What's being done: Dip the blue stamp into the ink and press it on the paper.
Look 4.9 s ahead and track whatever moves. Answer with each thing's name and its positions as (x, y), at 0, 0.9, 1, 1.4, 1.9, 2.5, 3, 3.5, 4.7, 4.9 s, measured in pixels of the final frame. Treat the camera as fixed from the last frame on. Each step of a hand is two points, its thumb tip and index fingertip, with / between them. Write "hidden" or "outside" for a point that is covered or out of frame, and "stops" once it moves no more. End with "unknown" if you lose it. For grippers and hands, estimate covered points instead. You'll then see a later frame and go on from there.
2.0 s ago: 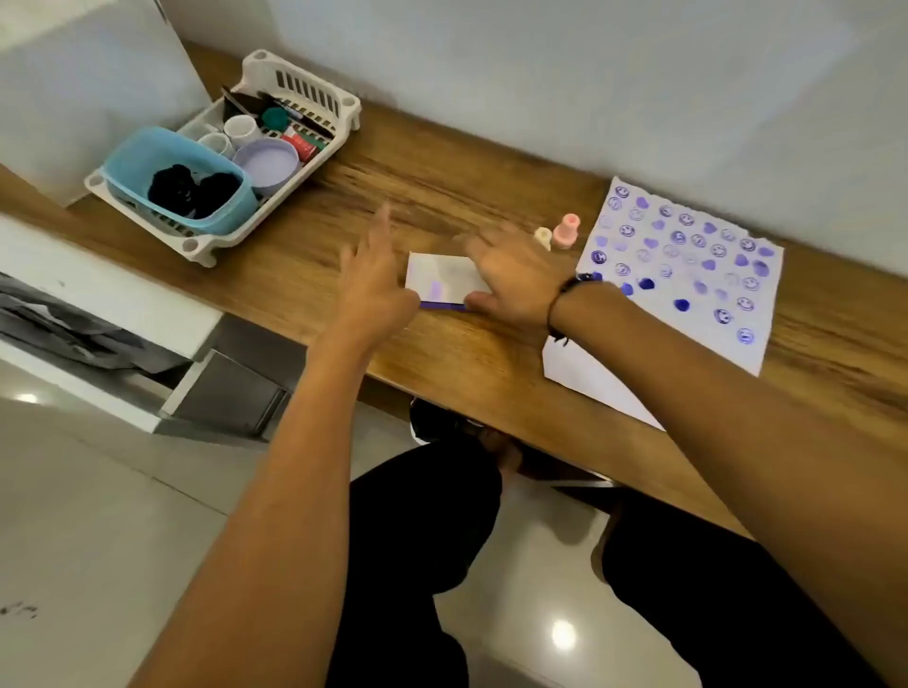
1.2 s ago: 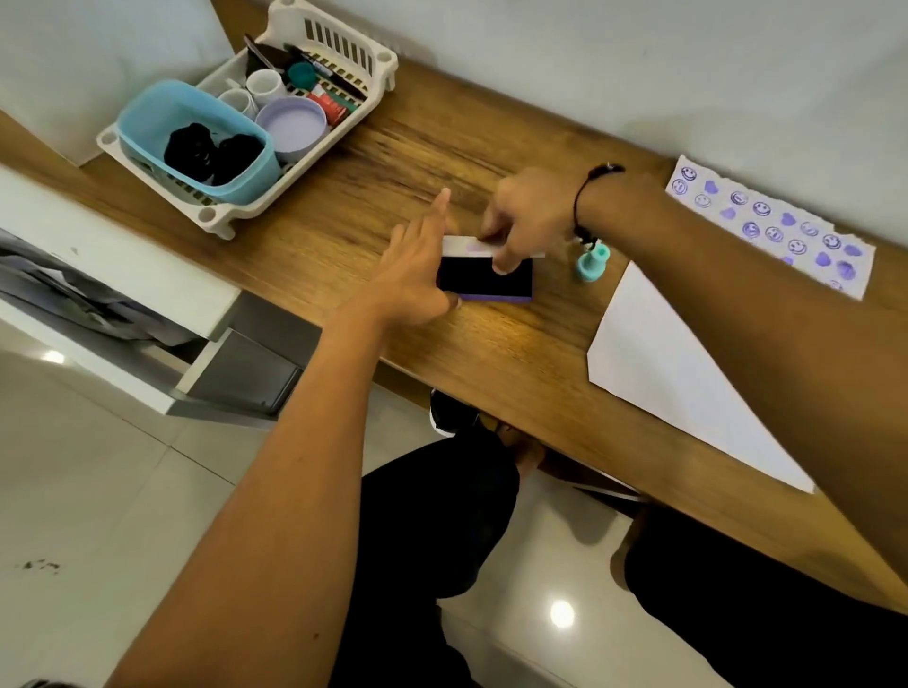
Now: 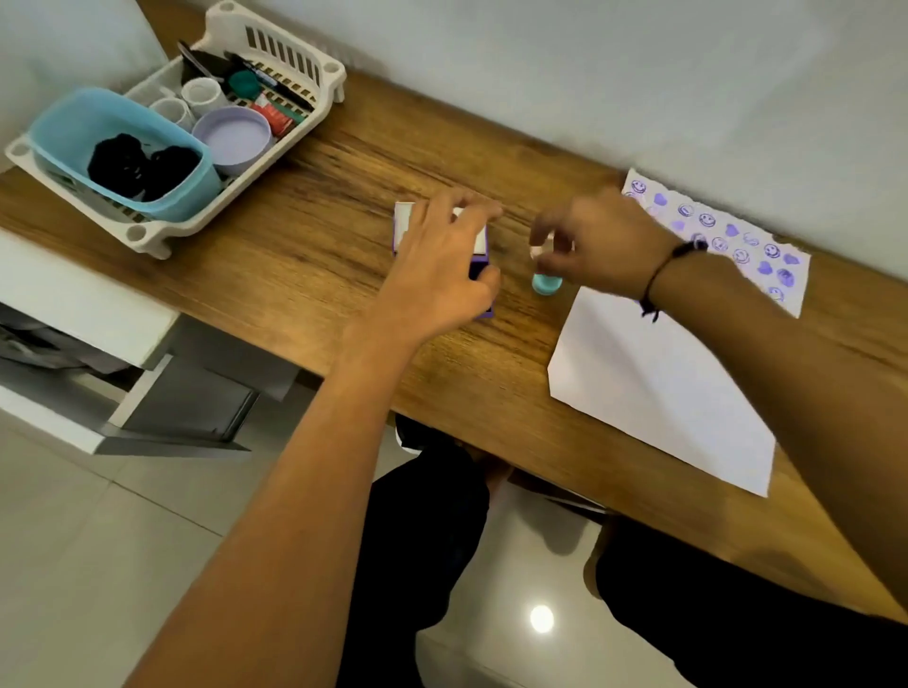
blue stamp: (546, 279) (571, 240) (591, 217) (439, 260) (421, 278) (599, 255) (693, 306) (684, 311) (838, 263) (817, 274)
blue stamp cap: hidden (541, 253) (523, 248) (379, 195) (396, 185) (475, 194) (613, 229) (634, 232) (708, 272) (724, 284)
left hand: (491, 262)/(496, 198) (540, 245)/(549, 249) (518, 240)/(527, 245) (371, 194)/(381, 193) (388, 184)/(402, 185) (466, 189)/(485, 190) (600, 221)/(620, 222) (623, 221)/(642, 227) (697, 261)/(719, 271) (713, 271)/(734, 283)
right hand: (534, 251)/(535, 239) (571, 231)/(559, 219) (589, 218)/(575, 201) (433, 249)/(435, 239) (423, 270)/(427, 260) (593, 250)/(597, 234) (694, 300)/(692, 293) (681, 299)/(683, 295) (822, 255)/(823, 262) (788, 268)/(784, 264)

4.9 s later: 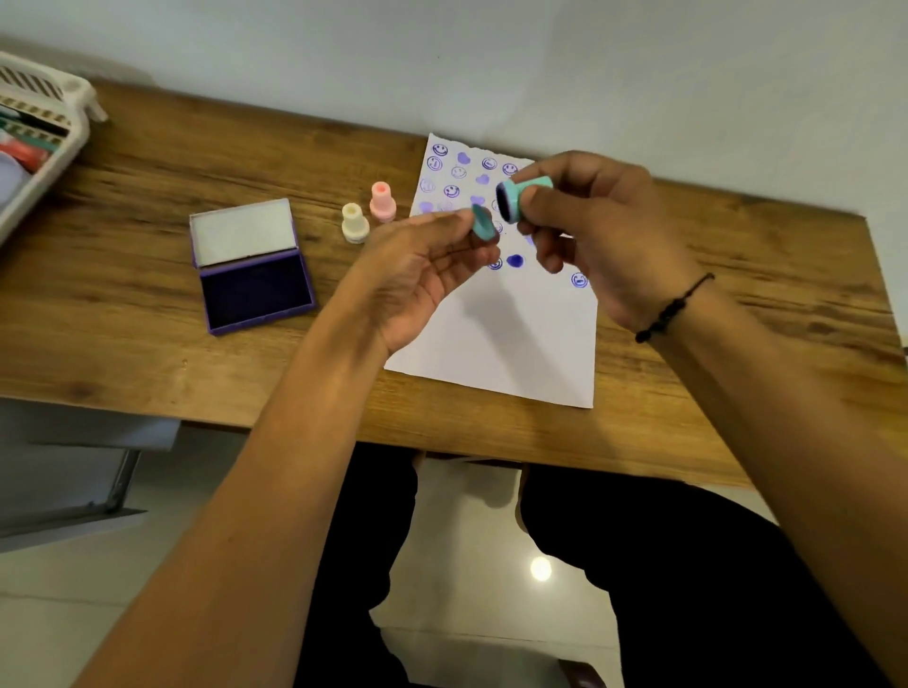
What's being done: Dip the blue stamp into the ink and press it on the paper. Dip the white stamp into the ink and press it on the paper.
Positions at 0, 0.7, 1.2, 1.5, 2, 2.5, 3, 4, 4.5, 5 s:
blue stamp: (521, 196) (460, 221) (357, 254) stops
blue stamp cap: (482, 223) (435, 235) hidden hidden hidden hidden hidden hidden hidden hidden
white stamp: (355, 221) (355, 221) (355, 221) (355, 221) (339, 212) (320, 200) (291, 204) (243, 282) (242, 284) (239, 254)
white stamp cap: hidden hidden hidden hidden hidden (302, 210) (267, 213) (121, 239) (128, 233) (165, 224)
left hand: (469, 213)/(490, 220) (430, 230)/(446, 231) (253, 202)/(291, 214) (259, 203)/(295, 210) (287, 210)/(304, 206) (294, 202)/(308, 203) (261, 201)/(272, 202) (111, 225)/(108, 232) (118, 218)/(121, 225) (156, 210)/(164, 217)
right hand: (520, 196)/(510, 193) (445, 219)/(445, 217) (347, 243)/(352, 223) (336, 244)/(353, 224) (347, 200)/(349, 191) (320, 178)/(320, 192) (294, 186)/(279, 193) (225, 262)/(239, 254) (224, 273)/(237, 264) (236, 245)/(230, 228)

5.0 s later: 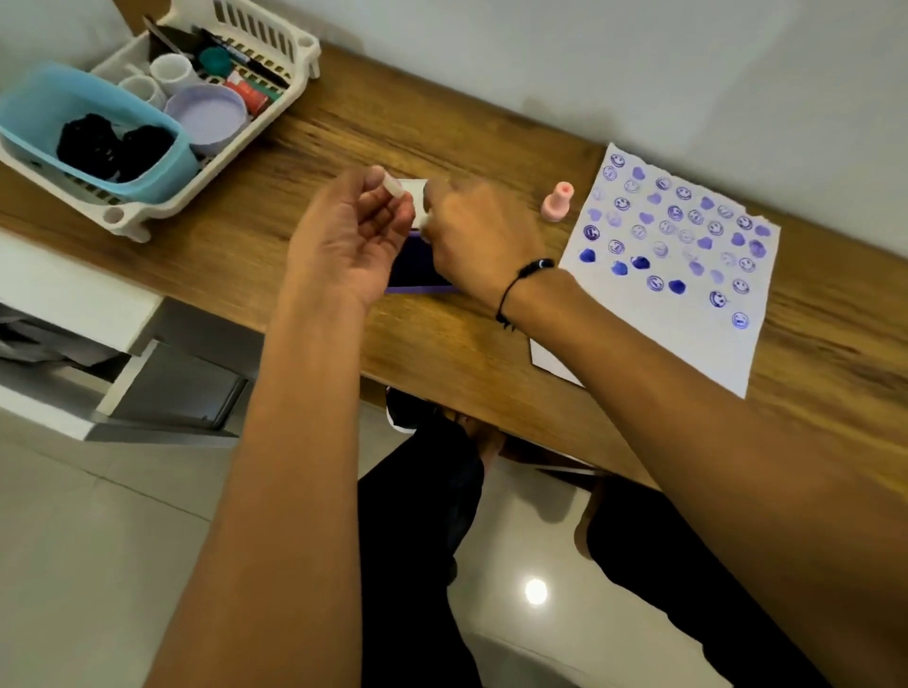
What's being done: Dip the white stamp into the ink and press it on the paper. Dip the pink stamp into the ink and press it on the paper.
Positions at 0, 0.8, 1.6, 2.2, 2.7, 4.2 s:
white stamp: (426, 224) (719, 298) (689, 302) (741, 265) (759, 230) (518, 204)
white stamp cap: (393, 184) (716, 247) (693, 246) (689, 245) (718, 252) hidden
left hand: (389, 170)/(395, 177) (719, 241)/(727, 246) (692, 238)/(703, 243) (686, 236)/(699, 239) (712, 247)/(734, 249) (490, 166)/(516, 180)
right hand: (434, 215)/(430, 198) (737, 285)/(728, 280) (700, 289)/(698, 282) (762, 264)/(753, 259) (762, 223)/(744, 225) (520, 186)/(525, 178)

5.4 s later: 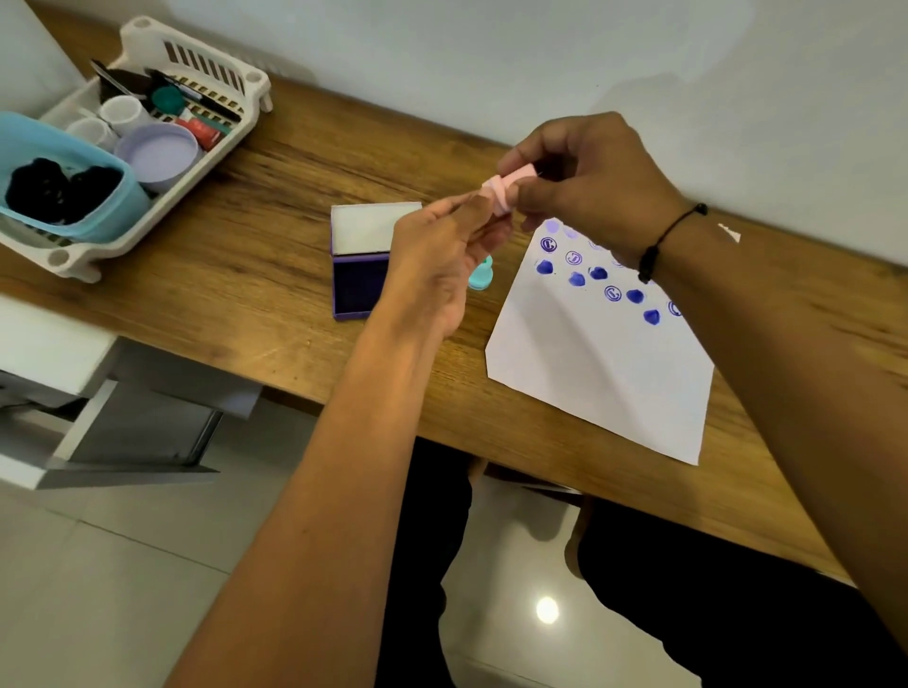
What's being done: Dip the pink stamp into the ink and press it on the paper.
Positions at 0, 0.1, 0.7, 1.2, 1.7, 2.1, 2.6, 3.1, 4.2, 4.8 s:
pink stamp: (515, 182) (507, 185) (485, 172) (380, 268) (375, 278) (377, 277) (535, 237) (692, 327) (685, 337) (765, 251)
pink stamp cap: (491, 197) (485, 199) (428, 203) (318, 197) (323, 195) (338, 204) (453, 215) (682, 263) (695, 269) (699, 270)
left hand: (491, 195)/(500, 196) (485, 195)/(496, 196) (423, 194)/(434, 198) (319, 191)/(318, 193) (322, 188)/(328, 190) (335, 196)/(342, 197) (449, 211)/(461, 215) (684, 258)/(691, 264) (694, 262)/(704, 270) (702, 265)/(710, 271)
right hand: (508, 193)/(499, 174) (503, 195)/(490, 173) (481, 181)/(466, 156) (376, 244)/(379, 239) (375, 264)/(380, 260) (377, 262)/(380, 262) (542, 226)/(534, 229) (704, 310)/(698, 311) (695, 318)/(692, 322) (769, 234)/(767, 232)

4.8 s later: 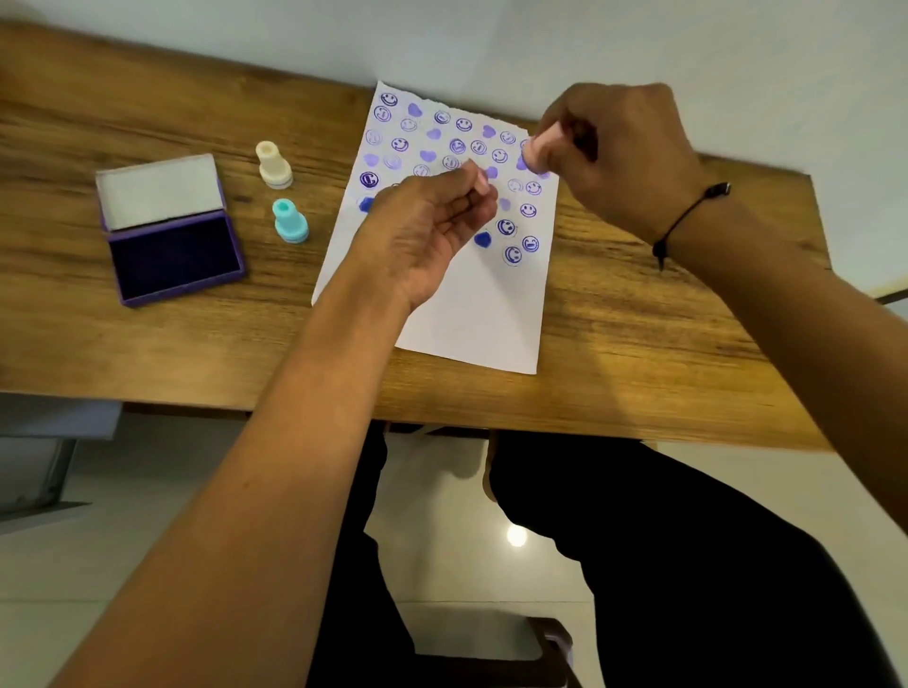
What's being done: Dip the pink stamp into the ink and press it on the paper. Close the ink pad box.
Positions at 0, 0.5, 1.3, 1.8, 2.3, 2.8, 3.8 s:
purple ink pad box with white lid: (170, 230) (170, 230) (170, 230) (170, 230) (170, 230) (179, 227) (159, 247)
pink stamp: (539, 149) (513, 145) (314, 101) (287, 159) (280, 158) stops
left hand: (482, 173)/(485, 177) (490, 164)/(504, 165) (271, 110)/(324, 144) (143, 98)/(215, 127) (81, 151)/(97, 161) (82, 185)/(83, 193) (75, 253)/(75, 233)
right hand: (534, 131)/(541, 130) (499, 139)/(502, 132) (314, 89)/(332, 93) (306, 152)/(322, 162) (187, 87)/(192, 101) (183, 138)/(178, 159) (157, 247)/(172, 198)

